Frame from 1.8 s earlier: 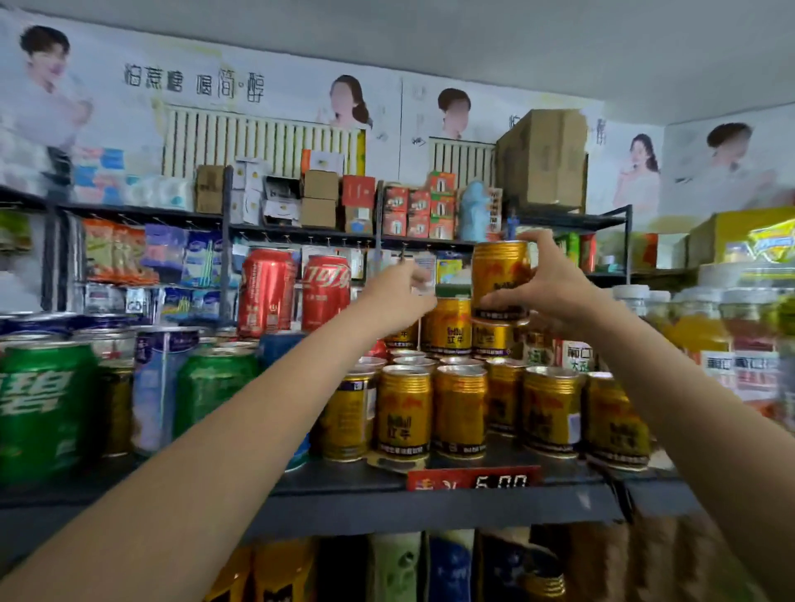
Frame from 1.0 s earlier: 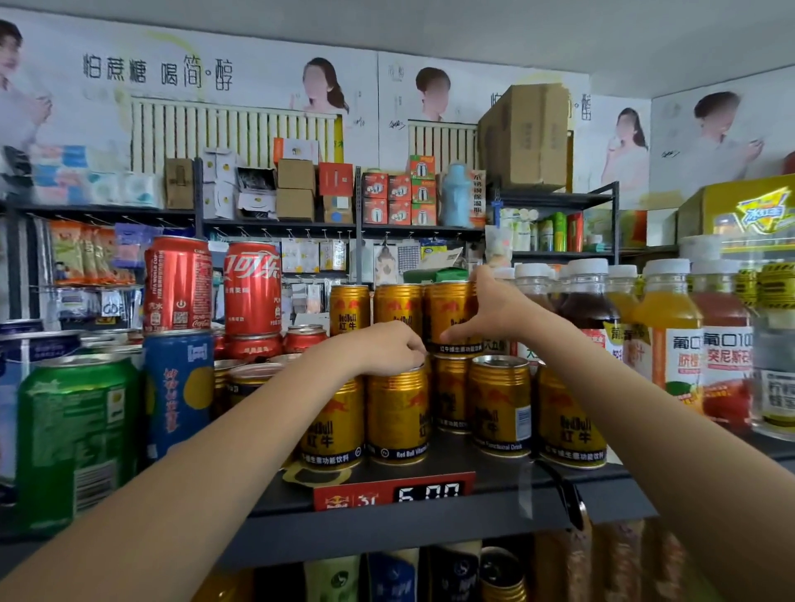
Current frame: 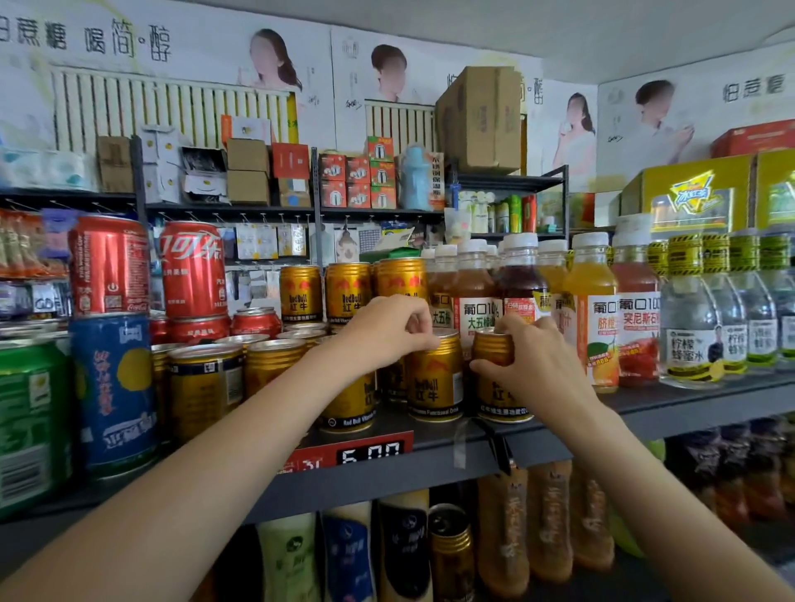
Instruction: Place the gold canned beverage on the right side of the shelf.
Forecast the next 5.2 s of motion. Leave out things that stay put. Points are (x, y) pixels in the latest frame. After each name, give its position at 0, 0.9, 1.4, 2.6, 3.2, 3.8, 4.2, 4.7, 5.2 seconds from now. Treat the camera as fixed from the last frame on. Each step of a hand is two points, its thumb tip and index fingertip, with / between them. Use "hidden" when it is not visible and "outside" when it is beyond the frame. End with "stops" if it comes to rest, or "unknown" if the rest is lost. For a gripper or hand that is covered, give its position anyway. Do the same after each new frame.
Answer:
gold Red Bull can: (501, 376) (405, 295) (392, 297) stops
gold Red Bull can: (206, 391) (206, 391) (206, 391) (192, 398) (200, 249) (298, 246) (319, 236) (343, 292) (336, 293)
left hand: (445, 341)/(433, 340) (404, 352)/(382, 307) (394, 339)/(374, 291) (125, 308)/(152, 300) (190, 301)/(176, 226) (289, 270)/(301, 199) (316, 244)/(318, 233) (345, 284)/(342, 280) (318, 286)/(323, 277)
right hand: (468, 355)/(493, 321) (388, 278)/(419, 246) (398, 339)/(436, 300) (165, 373)/(227, 344) (207, 216)/(267, 213) (300, 293)/(312, 220) (299, 266)/(351, 199) (343, 288)/(341, 256) (319, 295)/(321, 272)

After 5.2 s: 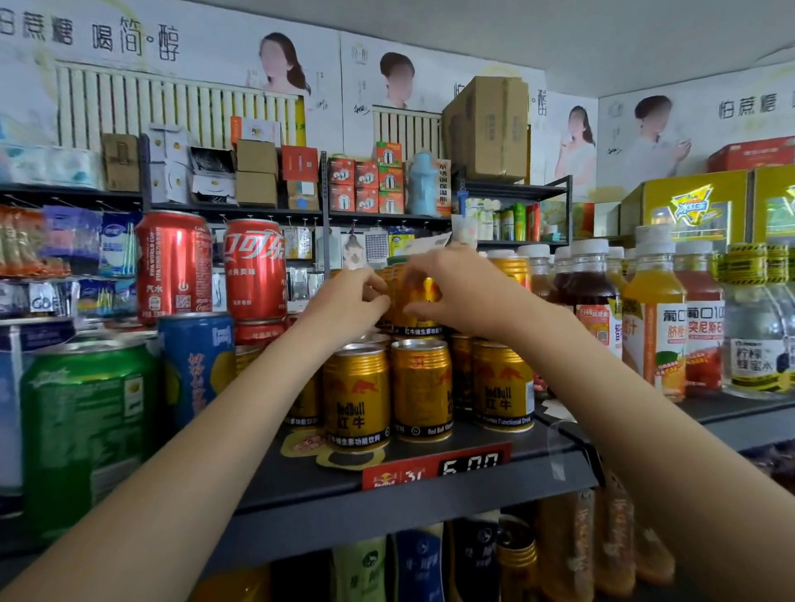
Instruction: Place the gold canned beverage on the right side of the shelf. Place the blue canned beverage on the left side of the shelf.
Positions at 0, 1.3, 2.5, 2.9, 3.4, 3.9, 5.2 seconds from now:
gold Red Bull can: (306, 400) (306, 400) (356, 299) (362, 301) (347, 277) (360, 282) (323, 301)
blue can with yellow circle: (199, 367) (199, 367) (199, 367) (199, 367) (199, 367) (199, 367) (121, 421)
left hand: (392, 290)/(392, 281) (299, 290)/(324, 289) (370, 318)/(351, 297) (385, 317)/(341, 293) (363, 296)/(330, 274) (373, 301)/(330, 279) (156, 323)/(164, 293)
right hand: (400, 300)/(398, 276) (333, 328)/(336, 323) (363, 260)/(359, 258) (363, 272)/(365, 267) (345, 244)/(349, 235) (365, 255)/(366, 247) (158, 351)/(193, 323)

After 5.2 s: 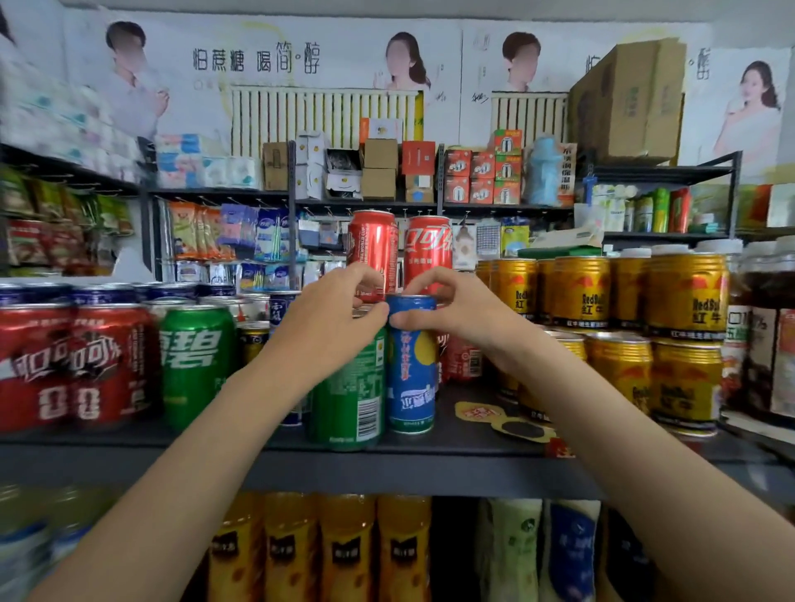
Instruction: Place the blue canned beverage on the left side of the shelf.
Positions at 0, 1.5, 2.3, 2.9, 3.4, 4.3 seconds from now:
blue can with yellow circle: (411, 364) (4, 171) outside (49, 205) (100, 249) hidden
left hand: (389, 298)/(389, 276) outside outside outside/(15, 258) (0, 276)/(24, 291) outside/(40, 273)
right hand: (388, 320)/(404, 300) outside/(60, 143) outside outside/(37, 144) (55, 235)/(81, 220) (58, 278)/(59, 274)

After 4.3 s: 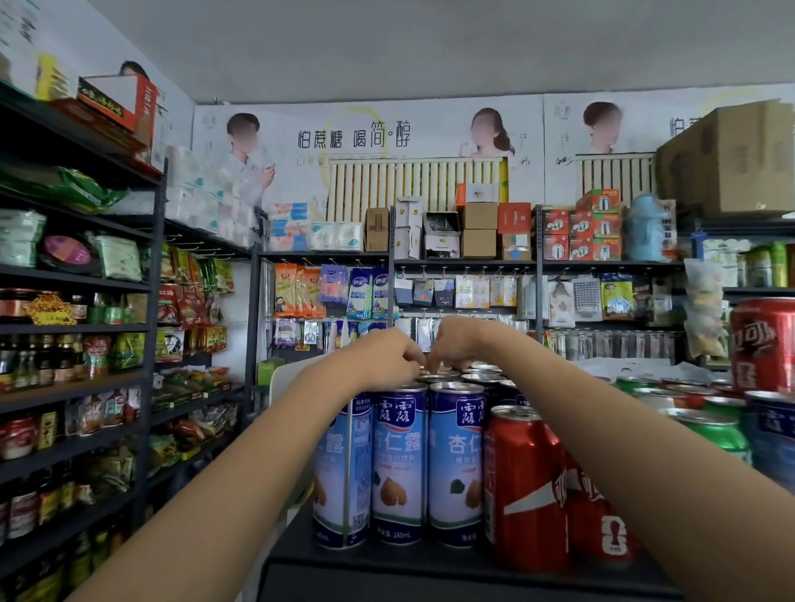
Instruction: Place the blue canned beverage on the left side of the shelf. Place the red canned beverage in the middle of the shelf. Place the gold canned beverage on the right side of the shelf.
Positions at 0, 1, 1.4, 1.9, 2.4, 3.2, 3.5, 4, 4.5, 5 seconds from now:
red Coca-Cola can: (602, 511) (602, 511) (609, 492) (779, 435) outside outside outside outside stops
left hand: (418, 362)/(431, 365) (514, 415)/(521, 384) (572, 447)/(563, 400) (744, 389)/(716, 334) outside outside outside outside outside outside
right hand: (428, 367)/(445, 364) (569, 400)/(570, 378) (565, 483)/(587, 405) (702, 413)/(774, 334) outside outside outside outside outside outside

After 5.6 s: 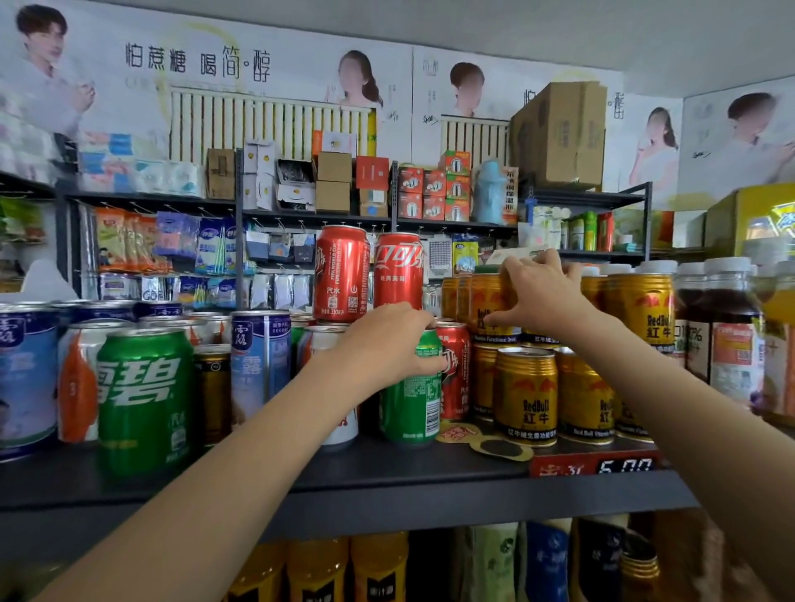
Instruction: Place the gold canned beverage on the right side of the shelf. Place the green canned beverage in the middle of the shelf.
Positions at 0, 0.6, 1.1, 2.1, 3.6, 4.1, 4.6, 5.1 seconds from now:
green Sprite can: (411, 389) (406, 381) (400, 382) outside (20, 397) stops
white and orange Jianlibao can: (330, 391) (330, 391) (330, 391) (330, 391) (431, 363) (476, 348) (395, 303) (269, 395)
light blue almond drink can: (260, 362) (260, 362) (260, 362) (260, 362) (260, 396) (384, 383) (391, 367) (391, 367)
left hand: (454, 358)/(441, 310) (389, 311)/(399, 284) (262, 317)/(281, 287) outside (294, 323)/(258, 315) (411, 317)/(378, 327) (273, 287)/(273, 262) (197, 343)/(192, 329)
right hand: (478, 315)/(504, 276) (506, 248)/(493, 248) (361, 383)/(411, 316) outside (390, 363)/(438, 298) (437, 345)/(478, 274) (363, 298)/(416, 225) (227, 399)/(276, 326)

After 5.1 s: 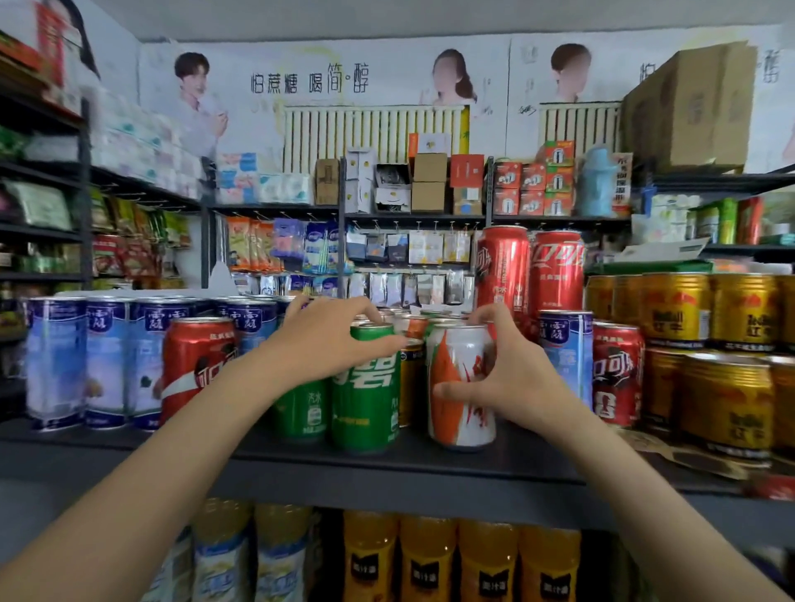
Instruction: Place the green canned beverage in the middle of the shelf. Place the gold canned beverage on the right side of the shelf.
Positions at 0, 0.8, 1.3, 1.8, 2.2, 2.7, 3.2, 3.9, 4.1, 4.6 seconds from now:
gold Red Bull can: (411, 382) (416, 293) (419, 238) (689, 253) outside outside outside outside stops
left hand: (411, 335)/(389, 323) (395, 334)/(374, 314) (418, 244)/(378, 216) (696, 217)/(670, 185) outside outside outside outside/(735, 314) outside/(746, 342) outside
right hand: (430, 387)/(466, 323) (396, 370)/(363, 331) (424, 224)/(455, 174) (672, 294)/(702, 237) (785, 309)/outside (793, 329)/outside outside outside outside outside

